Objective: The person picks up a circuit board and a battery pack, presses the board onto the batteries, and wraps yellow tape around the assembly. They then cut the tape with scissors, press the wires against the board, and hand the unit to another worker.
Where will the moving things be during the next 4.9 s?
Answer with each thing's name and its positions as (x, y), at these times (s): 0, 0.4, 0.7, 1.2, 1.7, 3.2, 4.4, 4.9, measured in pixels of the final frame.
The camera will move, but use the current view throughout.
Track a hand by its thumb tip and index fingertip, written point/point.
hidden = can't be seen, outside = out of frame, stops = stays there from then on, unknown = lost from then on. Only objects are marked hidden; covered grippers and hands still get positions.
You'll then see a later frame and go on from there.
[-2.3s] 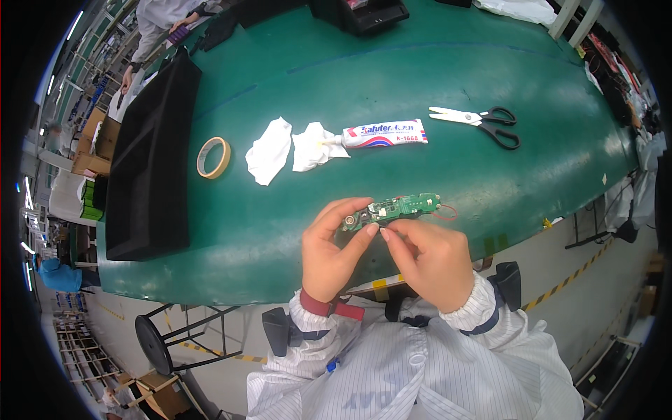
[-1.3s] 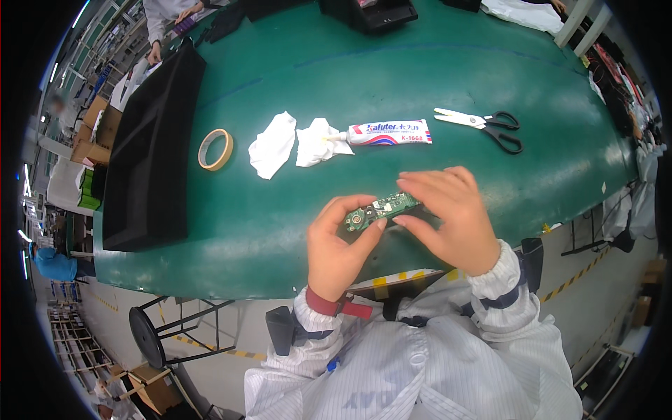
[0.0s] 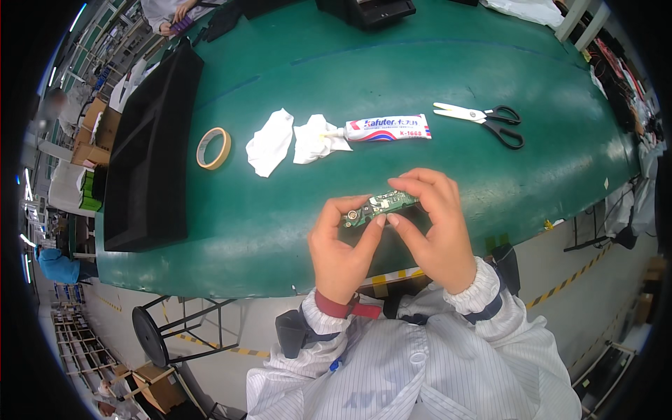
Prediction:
purple battery pack with green circuit board: (384, 207) (383, 210) (381, 211) (381, 210) (390, 210) hidden (598, 142) hidden
left hand: (377, 220)/(364, 202) (378, 218)/(363, 204) (376, 222)/(365, 206) (372, 221)/(364, 205) (373, 220)/(364, 205) (384, 230)/(372, 199) (350, 200)/(347, 183) (310, 171)/(306, 151)
right hand: (397, 219)/(397, 186) (398, 219)/(396, 187) (396, 219)/(396, 190) (397, 219)/(396, 191) (398, 222)/(397, 192) (425, 209)/(429, 189) (583, 148)/(591, 153) (574, 140)/(594, 155)

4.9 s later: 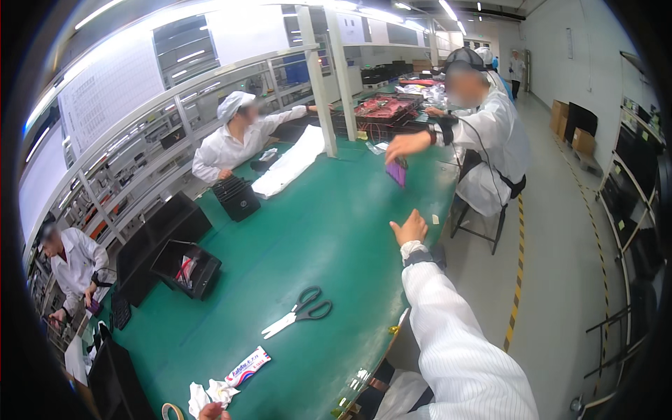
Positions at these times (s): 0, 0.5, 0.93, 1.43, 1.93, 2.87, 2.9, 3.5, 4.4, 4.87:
purple battery pack with green circuit board: (397, 170) (397, 170) (397, 170) (397, 170) (397, 170) (397, 170) (397, 170) (397, 170) (345, 300) outside
left hand: (224, 413)/(215, 403) (210, 384)/(208, 384) (212, 387)/(209, 384) (254, 387)/(251, 385) (259, 389)/(256, 390) (260, 389)/(258, 389) (260, 389)/(258, 389) (262, 387)/(260, 387) (257, 389)/(254, 387) (238, 419)/(237, 411)
right hand: (392, 223)/(415, 209) (400, 229)/(416, 218) (250, 323)/(250, 312) (253, 389)/(247, 386) (257, 391)/(252, 388) (260, 390)/(252, 388) (260, 390)/(252, 388) (256, 371)/(230, 360) (350, 297)/(341, 288) (276, 412)/(263, 410)

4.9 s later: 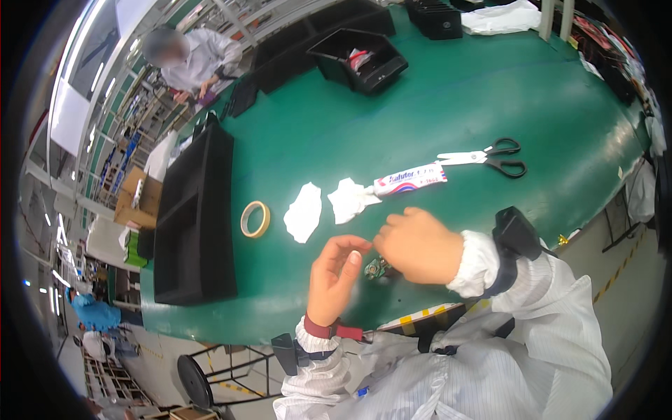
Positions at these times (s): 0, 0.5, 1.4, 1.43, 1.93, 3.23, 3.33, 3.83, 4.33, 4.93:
purple battery pack with green circuit board: (384, 266) (377, 252) (385, 259) (385, 260) (382, 264) (390, 273) (390, 273) (394, 284) (457, 267) (530, 232)
left hand: (361, 253)/(362, 241) (395, 271)/(381, 247) (395, 262)/(387, 244) (394, 263)/(386, 244) (392, 264)/(385, 247) (389, 261)/(377, 246) (387, 265)/(377, 250) (388, 281)/(378, 268) (383, 287)/(371, 266) (419, 271)/(413, 246)
right hand: (403, 259)/(391, 250) (462, 253)/(456, 223) (406, 261)/(409, 227) (405, 261)/(409, 226) (405, 262)/(407, 229) (401, 256)/(406, 232) (401, 260)/(406, 236) (401, 275)/(405, 248) (437, 286)/(447, 245) (442, 268)/(444, 266)

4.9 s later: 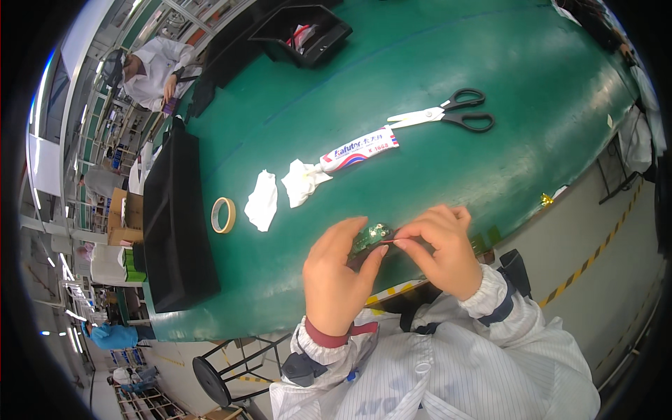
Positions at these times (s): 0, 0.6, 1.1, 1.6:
purple battery pack with green circuit board: (371, 240) (370, 241) (364, 241) (358, 252)
left hand: (374, 248)/(362, 222) (379, 248)/(367, 225) (361, 245)/(348, 232) (353, 256)/(340, 239)
right hand: (402, 243)/(404, 240) (397, 239)/(400, 240) (388, 236)/(391, 231) (374, 254)/(379, 245)

